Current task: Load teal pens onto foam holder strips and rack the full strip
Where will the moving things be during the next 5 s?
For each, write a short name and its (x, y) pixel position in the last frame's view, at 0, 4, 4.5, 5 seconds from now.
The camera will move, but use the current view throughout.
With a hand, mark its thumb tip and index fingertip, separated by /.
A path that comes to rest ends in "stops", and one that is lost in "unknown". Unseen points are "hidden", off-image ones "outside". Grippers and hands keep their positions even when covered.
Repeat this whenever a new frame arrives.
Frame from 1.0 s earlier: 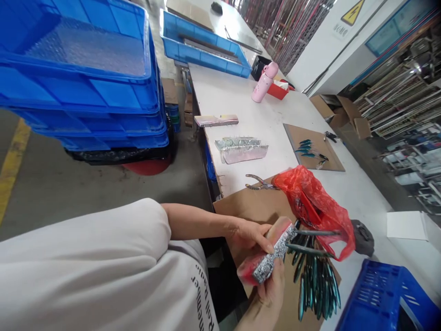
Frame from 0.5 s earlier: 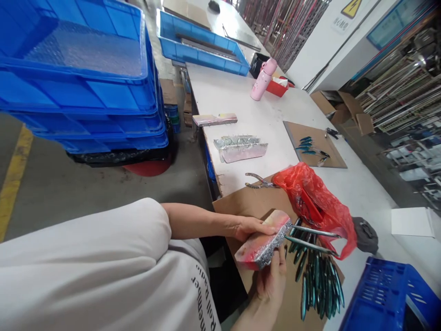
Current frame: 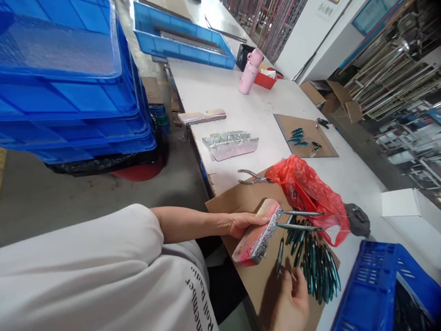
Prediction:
left hand: (268, 221)/(270, 231) (271, 232)/(276, 227) stops

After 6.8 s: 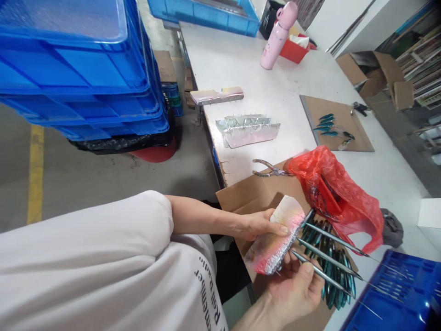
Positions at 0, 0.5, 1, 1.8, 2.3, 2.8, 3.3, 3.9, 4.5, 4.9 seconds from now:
pink foam holder strip with foil edge: (276, 235) (275, 234) (274, 234) (271, 233) (270, 234) (268, 225) (270, 233) (270, 229) (271, 231) (274, 234)
teal pen: hidden hidden hidden (319, 257) (317, 255) (312, 228) (317, 261) (314, 241) (319, 245) (324, 260)
teal pen: hidden hidden hidden hidden hidden hidden hidden (311, 297) (315, 261) (337, 307)
left hand: (289, 234)/(293, 229) (289, 232)/(295, 230) (287, 230)/(293, 229) (285, 217)/(289, 227) (285, 216)/(290, 229) (280, 205)/(283, 225) (285, 218)/(288, 229) (282, 209)/(283, 227) (284, 216)/(285, 229) (287, 229)/(291, 226)

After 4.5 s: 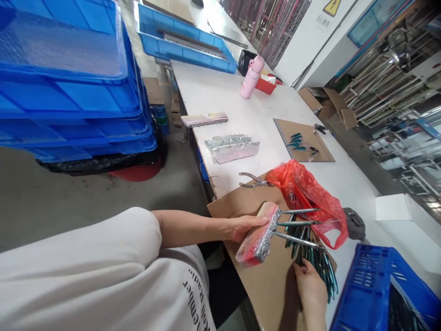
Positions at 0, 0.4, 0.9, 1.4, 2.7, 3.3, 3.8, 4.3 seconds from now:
teal pen: (298, 240) (302, 252) (302, 255) (300, 256) (301, 259) stops
teal pen: (301, 261) (321, 298) (297, 273) (290, 267) (290, 268) (302, 280) (301, 278) (299, 275)
left hand: (268, 219)/(271, 231) (271, 229)/(275, 228) (272, 232)/(276, 228) stops
right hand: (297, 261)/(300, 258) (315, 299)/(314, 292) (289, 270)/(296, 263) (285, 268)/(289, 258) (286, 268)/(289, 261) (287, 271)/(296, 265) (286, 269)/(294, 264) (285, 269)/(292, 264)

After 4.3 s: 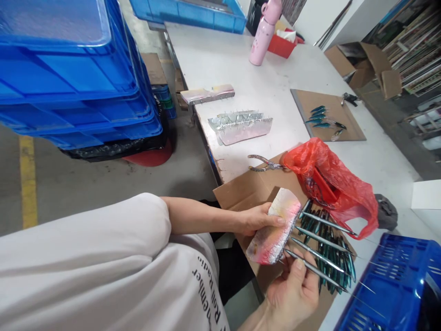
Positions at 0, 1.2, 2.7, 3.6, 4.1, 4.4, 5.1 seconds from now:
teal pen: (318, 256) (319, 246) (318, 248) (319, 248) (319, 249) stops
teal pen: (315, 269) (320, 262) (317, 264) (319, 264) (318, 264) stops
teal pen: hidden (344, 328) (308, 269) (305, 268) (317, 278) (312, 274) (321, 286)
right hand: (299, 262)/(307, 256) (317, 316)/(321, 311) (298, 267)/(300, 261) (297, 266)/(298, 260) (299, 271)/(305, 266) (297, 269)/(302, 263) (296, 273)/(305, 267)

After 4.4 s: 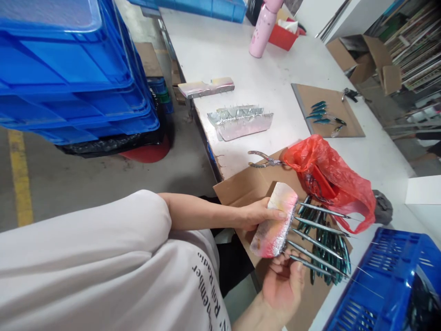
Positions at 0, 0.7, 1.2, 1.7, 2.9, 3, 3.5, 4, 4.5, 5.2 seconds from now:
pink foam holder strip with foil edge: (274, 221) (275, 220) (275, 220) (274, 221) (278, 217) (277, 217) (276, 216) (276, 217) (279, 220) (285, 240)
teal pen: (318, 244) (316, 246) (316, 248) (318, 242) (319, 220) (319, 220) (317, 221) (317, 221) (322, 223) (338, 250)
teal pen: (317, 258) (315, 260) (314, 262) (317, 257) (316, 234) (322, 236) (318, 233) (319, 234) (319, 236) (343, 270)
teal pen: (310, 267) (319, 278) (315, 278) (317, 278) (317, 249) (319, 251) (319, 246) (319, 245) (319, 250) (350, 296)
left hand: (287, 219)/(289, 212) (288, 221)/(289, 211) (286, 219)/(287, 212) (285, 215)/(288, 210) (295, 229)/(297, 230) (307, 249)/(305, 244) (310, 258)/(305, 248) (308, 257)/(303, 249) (300, 238)/(301, 230) (281, 221)/(283, 220)
right hand: (296, 263)/(301, 257) (295, 266)/(303, 260) (292, 266)/(298, 261) (292, 265)/(297, 258) (275, 241)/(289, 234) (274, 240)/(288, 234) (273, 241)/(290, 235) (273, 241)/(288, 234) (280, 245)/(291, 236) (297, 281)/(308, 263)

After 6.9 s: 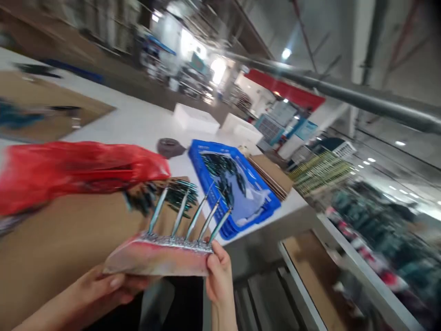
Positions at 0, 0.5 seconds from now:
pink foam holder strip with foil edge: (162, 257) (257, 317)
teal pen: (195, 218) (276, 267)
teal pen: (208, 222) (289, 271)
teal pen: (220, 224) (303, 276)
right hand: (214, 260)/(210, 241) (310, 321)/(294, 290)

